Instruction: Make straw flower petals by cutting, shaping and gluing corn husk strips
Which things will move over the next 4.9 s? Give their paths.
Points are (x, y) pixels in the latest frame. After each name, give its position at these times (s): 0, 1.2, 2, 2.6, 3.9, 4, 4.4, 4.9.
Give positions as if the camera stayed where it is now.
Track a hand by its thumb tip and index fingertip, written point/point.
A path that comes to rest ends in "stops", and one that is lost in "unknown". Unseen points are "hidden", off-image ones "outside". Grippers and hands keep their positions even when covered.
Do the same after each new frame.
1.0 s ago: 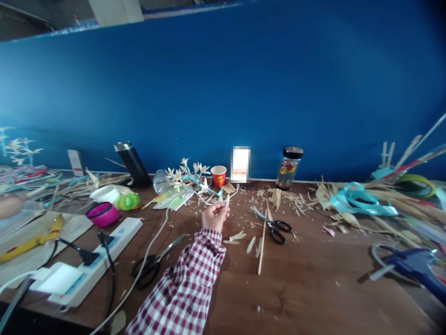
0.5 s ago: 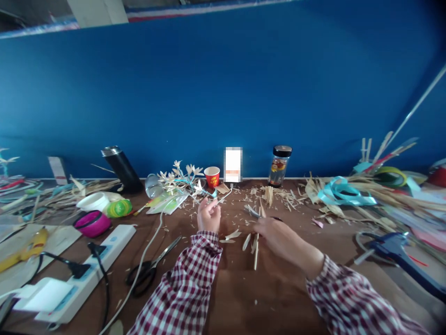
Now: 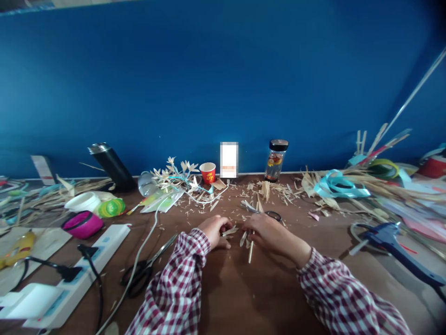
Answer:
thin wooden stick: (251, 248) (251, 248) (251, 248) (253, 241) (254, 212) (250, 209) (250, 215) (251, 195)
corn husk petal: hidden hidden (245, 221) (232, 209) stops
left hand: (230, 248)/(231, 229) (242, 225)/(245, 224) (250, 227)/(246, 226) (237, 212)/(235, 215) stops
right hand: (249, 235)/(243, 231) (249, 222)/(246, 223) (252, 215)/(251, 221) (251, 226)/(256, 224) (268, 224)/(263, 222) (265, 223)/(260, 220) (261, 222)/(257, 223) (265, 212)/(260, 209)

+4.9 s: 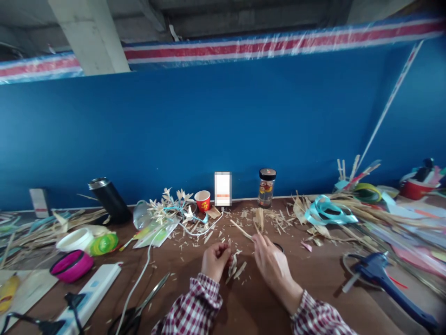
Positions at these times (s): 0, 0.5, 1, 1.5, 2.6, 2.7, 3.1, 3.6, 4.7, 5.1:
thin wooden stick: (242, 231) (229, 248) (230, 250) (233, 250) (233, 252) (234, 252) (248, 236) (234, 251) (251, 232) (245, 244)
corn husk petal: (229, 243) (236, 246) (237, 251) (240, 253) (240, 256) (240, 255) (241, 251) (241, 256) (244, 257) (240, 255)
left hand: (234, 246)/(231, 248) (238, 250)/(238, 255) (241, 251)/(240, 260) (243, 256)/(243, 262) (242, 258)/(242, 263) (242, 259)/(243, 265) (243, 256)/(240, 264) (244, 260)/(244, 266) stops
right hand: (258, 245)/(254, 242) (247, 254)/(240, 253) (246, 255)/(241, 251) (245, 256)/(237, 253) (243, 258)/(236, 251) (244, 257)/(236, 255) (255, 243)/(248, 240) (244, 256)/(237, 256) (256, 241)/(252, 243) (245, 260)/(244, 257)

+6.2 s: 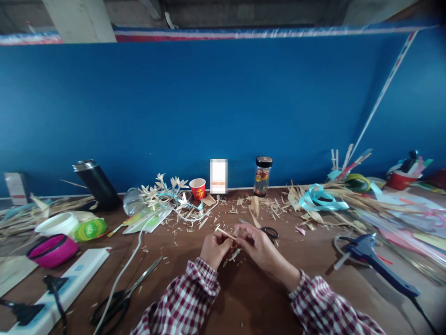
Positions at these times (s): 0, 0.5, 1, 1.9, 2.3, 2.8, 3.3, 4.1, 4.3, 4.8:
thin wooden stick: (228, 234) (230, 233) (244, 218) (238, 225) (228, 233) (252, 213) (246, 218) (254, 219) stops
corn husk petal: (233, 238) (237, 238) (235, 232) (241, 237) (234, 239) (230, 232) (217, 229) (204, 220) (191, 219) hidden
left hand: (237, 238)/(234, 238) (238, 240)/(237, 243) (236, 236)/(233, 241) (241, 243)/(237, 248) (237, 238)/(234, 242) (231, 236)/(228, 240) (214, 234)/(216, 232) (201, 223)/(201, 217) (190, 223)/(191, 216) (186, 229)/(191, 222)
right hand: (239, 239)/(235, 231) (240, 238)/(234, 240) (250, 224)/(246, 219) (247, 228)/(244, 233) (238, 237)/(233, 234) (257, 221)/(254, 225) (255, 225)/(251, 227) (260, 231)/(261, 226) stops

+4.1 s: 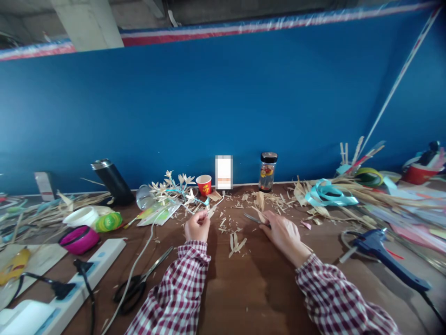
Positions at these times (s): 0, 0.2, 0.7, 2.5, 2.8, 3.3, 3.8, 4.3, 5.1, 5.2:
thin wooden stick: (259, 213) (258, 213) (258, 213) (257, 213) (257, 214) (257, 213) (256, 212) (234, 224) (255, 208) (243, 216)
corn husk petal: (210, 214) (198, 213) hidden hidden hidden hidden hidden hidden hidden hidden
corn husk petal: (231, 241) (231, 241) (231, 241) (231, 241) (231, 241) (231, 241) (235, 229) (240, 222) stops
left hand: (207, 216)/(207, 212) (197, 216)/(198, 210) (194, 222)/(198, 216) unknown
right hand: (265, 225)/(266, 220) (266, 225)/(265, 220) (266, 225)/(265, 220) (266, 225)/(264, 219) (266, 225)/(264, 219) (267, 226)/(265, 220) (266, 220)/(263, 218) (245, 231)/(242, 233) (261, 216)/(256, 208) (251, 221)/(247, 210)

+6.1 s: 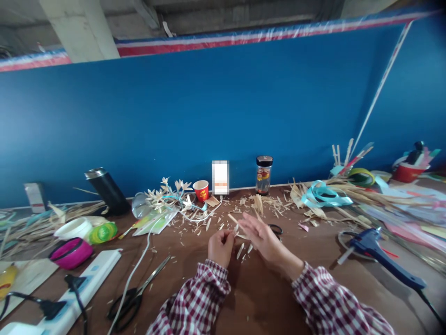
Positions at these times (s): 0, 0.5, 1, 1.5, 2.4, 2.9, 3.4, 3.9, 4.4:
thin wooden stick: (236, 221) (252, 210) (241, 224) (240, 219) (233, 233) (239, 224) (232, 233) (249, 217) (231, 232)
right hand: (246, 228)/(240, 217) (259, 218)/(253, 216) (242, 238)/(239, 233) (246, 225)/(241, 233) (243, 237)/(233, 234) (251, 228)/(243, 227) (241, 236)/(242, 248) (256, 223)/(251, 225) (241, 237)/(238, 228)

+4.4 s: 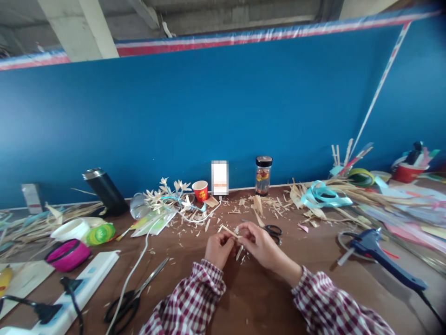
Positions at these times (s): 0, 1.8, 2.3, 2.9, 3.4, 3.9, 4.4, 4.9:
thin wooden stick: (231, 233) (249, 218) (249, 219) (250, 220) (250, 219) (248, 219) (243, 218) (237, 227)
corn husk petal: (245, 239) (245, 239) (245, 239) (245, 239) (245, 239) (239, 229) (232, 219) (241, 231)
left hand: (238, 237)/(238, 241) (194, 228)/(198, 227) (194, 224)/(200, 221) (192, 228)/(195, 229) (242, 235)/(244, 236) (239, 234)/(242, 234) (237, 225)/(235, 224) (244, 234)/(246, 237)
right hand: (241, 238)/(238, 229) (258, 223)/(255, 225) (258, 224)/(255, 227) (258, 224)/(255, 226) (258, 223)/(255, 226) (258, 224)/(255, 227) (253, 225)/(247, 222) (246, 231)/(238, 229)

